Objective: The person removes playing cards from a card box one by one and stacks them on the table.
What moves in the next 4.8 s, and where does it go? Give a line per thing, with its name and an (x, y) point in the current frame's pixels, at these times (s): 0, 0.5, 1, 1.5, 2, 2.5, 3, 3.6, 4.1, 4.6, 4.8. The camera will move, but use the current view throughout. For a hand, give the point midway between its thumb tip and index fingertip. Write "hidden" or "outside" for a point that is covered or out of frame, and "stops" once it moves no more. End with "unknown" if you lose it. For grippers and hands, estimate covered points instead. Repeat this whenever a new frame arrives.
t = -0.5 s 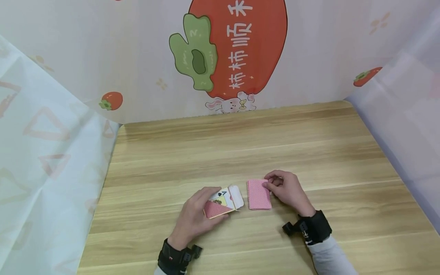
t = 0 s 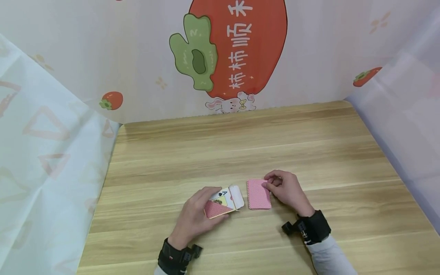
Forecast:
red-backed playing card: hidden hidden hidden hidden (237, 200) (238, 200) (241, 197) (248, 191) (259, 194) stops
right hand: (261, 184) (259, 182) (240, 200) (236, 206) (237, 205) (237, 206) (244, 198) (254, 185) (260, 180) stops

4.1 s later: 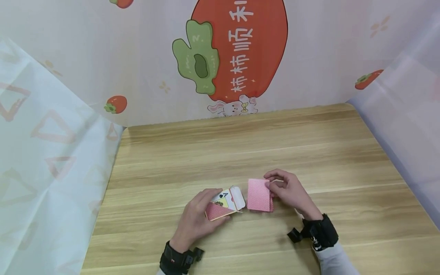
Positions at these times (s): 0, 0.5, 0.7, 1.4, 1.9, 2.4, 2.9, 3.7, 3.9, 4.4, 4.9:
right hand: (262, 183) (264, 183) (264, 184) (265, 186) (265, 186) (260, 185) (245, 200) (238, 207) (238, 207) (241, 205) (252, 195)

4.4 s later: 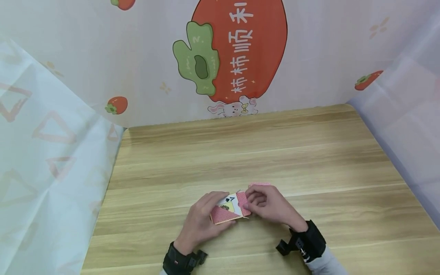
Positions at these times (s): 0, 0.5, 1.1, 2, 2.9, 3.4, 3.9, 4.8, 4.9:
red-backed playing card: (243, 202) (243, 196) (253, 192) (259, 193) (259, 194) (260, 188) stops
right hand: (241, 205) (252, 195) (260, 188) (263, 185) (263, 187) (263, 187) (253, 188) (237, 209) (237, 209)

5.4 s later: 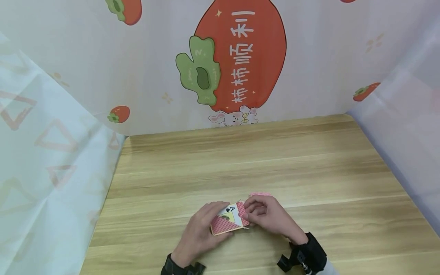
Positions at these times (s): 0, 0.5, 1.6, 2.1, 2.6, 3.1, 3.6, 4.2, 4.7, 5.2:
red-backed playing card: (243, 212) (242, 207) (265, 204) (263, 207) (263, 209) (260, 206) stops
right hand: (240, 215) (248, 208) (265, 195) (264, 195) (263, 194) (262, 195) (262, 194) (242, 211) (239, 218) (240, 217)

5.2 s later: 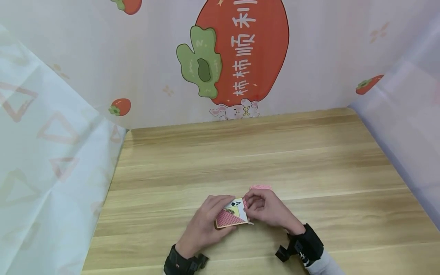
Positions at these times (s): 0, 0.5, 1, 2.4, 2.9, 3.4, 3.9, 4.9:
red playing card box: (231, 214) (227, 209) (224, 204) (222, 203) (222, 203) (222, 203) (223, 205) (227, 210)
red-backed playing card: (245, 204) (246, 197) (251, 186) (264, 195) stops
left hand: (232, 214) (228, 209) (223, 204) (222, 203) (221, 204) (222, 203) (223, 205) (227, 210)
right hand: (241, 210) (247, 203) (259, 189) (265, 187) (265, 188) (265, 189) (264, 188) (238, 207)

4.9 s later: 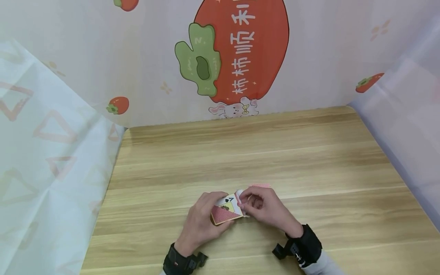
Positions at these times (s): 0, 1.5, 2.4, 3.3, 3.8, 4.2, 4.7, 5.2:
red-backed playing card: hidden (244, 200) (248, 192) (264, 192) (262, 197) stops
right hand: (237, 206) (245, 200) (257, 188) (266, 180) (265, 186) (265, 187) (266, 189) (260, 185)

